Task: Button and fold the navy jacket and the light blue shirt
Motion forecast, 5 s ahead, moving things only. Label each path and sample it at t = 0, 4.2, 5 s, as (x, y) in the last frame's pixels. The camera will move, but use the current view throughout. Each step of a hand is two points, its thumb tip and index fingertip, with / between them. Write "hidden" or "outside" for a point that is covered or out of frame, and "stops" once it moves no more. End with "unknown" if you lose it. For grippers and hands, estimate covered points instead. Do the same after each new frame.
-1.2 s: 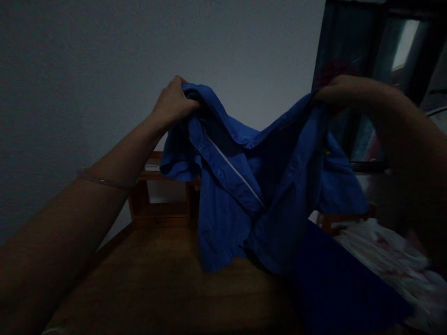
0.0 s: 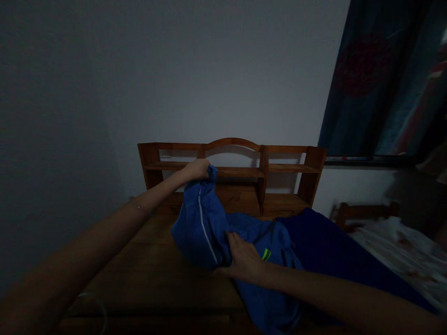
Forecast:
blue work shirt with neon green stripes: (237, 247) (238, 263) (235, 247)
left hand: (209, 177)/(206, 176) (241, 230)/(244, 220) (232, 219)/(230, 220)
right hand: (220, 273)/(225, 234) (255, 291)/(251, 283) (241, 228)/(240, 213)

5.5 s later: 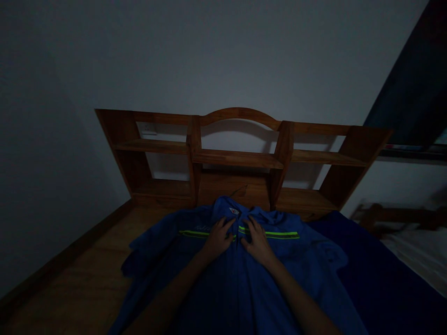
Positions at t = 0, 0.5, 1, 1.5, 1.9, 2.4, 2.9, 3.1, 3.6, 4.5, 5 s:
left hand: (231, 234)/(236, 219) (236, 234)/(236, 231) (232, 235)/(234, 234) (235, 229)/(239, 230) (233, 236)/(236, 235) (235, 235)/(234, 232) (235, 236)/(235, 234) (234, 235)/(234, 235) (235, 235)/(231, 232) stops
right hand: (246, 238)/(244, 221) (247, 236)/(242, 224) (242, 235)/(236, 232) (244, 230)/(240, 229) (242, 234)/(240, 234) (240, 239)/(238, 238) stops

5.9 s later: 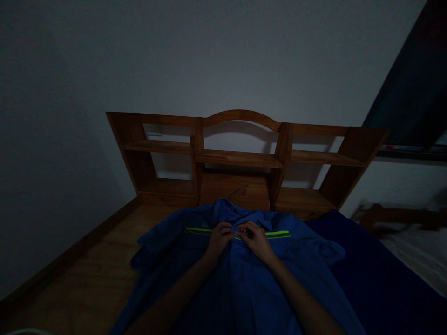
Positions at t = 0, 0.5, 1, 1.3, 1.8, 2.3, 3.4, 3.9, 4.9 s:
blue work shirt with neon green stripes: (234, 271) (234, 271) (235, 270) (234, 271) (234, 271) (233, 271) (234, 269) (237, 272) (243, 258)
left hand: (238, 233)/(233, 228) (235, 235)/(232, 230) (237, 234)/(233, 230) (237, 234)/(233, 229) (237, 233)/(234, 227) (234, 235)/(236, 228) (233, 233)/(237, 229) (199, 219)/(192, 210) (211, 216)/(213, 209)
right hand: (240, 234)/(237, 228) (242, 232)/(236, 230) (243, 232)/(235, 228) (243, 233)/(235, 227) (243, 232)/(236, 225) (242, 233)/(238, 230) (242, 235)/(237, 229) (291, 224)/(297, 221) (294, 221)/(294, 215)

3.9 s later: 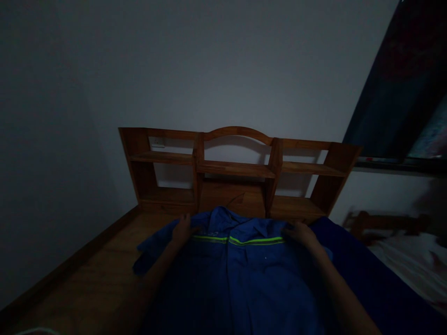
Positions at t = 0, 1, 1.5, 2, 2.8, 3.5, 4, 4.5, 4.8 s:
blue work shirt with neon green stripes: (234, 276) (240, 262) (238, 262) (239, 263) (239, 265) (238, 269) stops
left hand: (198, 226)/(192, 217) (210, 222)/(212, 216) (229, 240)/(235, 237) (236, 248)/(242, 243) (238, 236)/(241, 238) (237, 242)/(240, 241) (237, 243)/(241, 241) (240, 241)/(243, 241) (241, 241)/(240, 243)
right hand: (284, 230)/(290, 227) (286, 226)/(286, 220) (251, 251)/(242, 249) (249, 251)/(240, 244) (248, 238)/(244, 235) (246, 243)/(242, 239) (246, 243)/(243, 241) (245, 243)/(245, 242) (243, 246)/(244, 245)

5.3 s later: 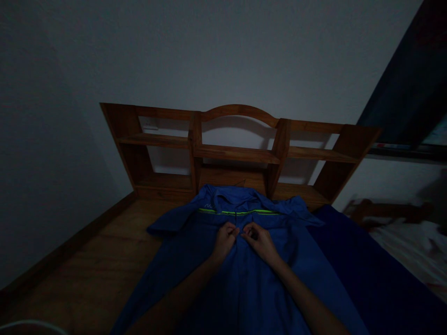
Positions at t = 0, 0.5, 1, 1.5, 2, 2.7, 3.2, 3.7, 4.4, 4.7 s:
blue work shirt with neon green stripes: (239, 258) (239, 258) (240, 259) (239, 260) (240, 260) (239, 260) (239, 261) (240, 269) (245, 279) (245, 280)
left hand: (241, 229)/(237, 232) (241, 229)/(238, 226) (243, 232)/(239, 226) (244, 234)/(241, 226) (245, 232)/(241, 226) (244, 232)/(241, 227) (243, 232)/(243, 231) (242, 257)/(241, 261) (244, 278)/(248, 260) (244, 278)/(249, 276)
right hand: (245, 234)/(245, 232) (247, 231)/(246, 231) (248, 230)/(247, 231) (247, 229)/(247, 232) (247, 230)/(248, 231) (247, 232)/(246, 229) (249, 230)/(247, 226) (255, 275)/(246, 274) (267, 282)/(259, 265) (268, 283)/(261, 268)

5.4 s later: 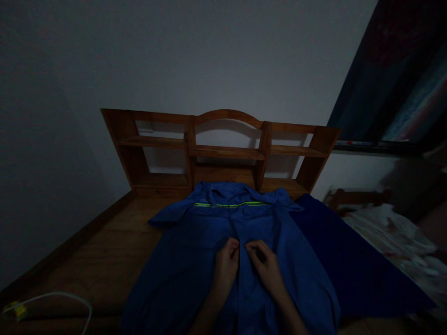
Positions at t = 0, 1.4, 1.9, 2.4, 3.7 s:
left hand: (239, 248)/(243, 248) (236, 249)/(233, 246) (237, 245)/(232, 241) (238, 248)/(234, 241) (236, 297)/(238, 279)
right hand: (251, 248)/(247, 246) (242, 250)/(241, 248) (244, 248)/(242, 245) (246, 248)/(241, 244) (257, 317)/(247, 300)

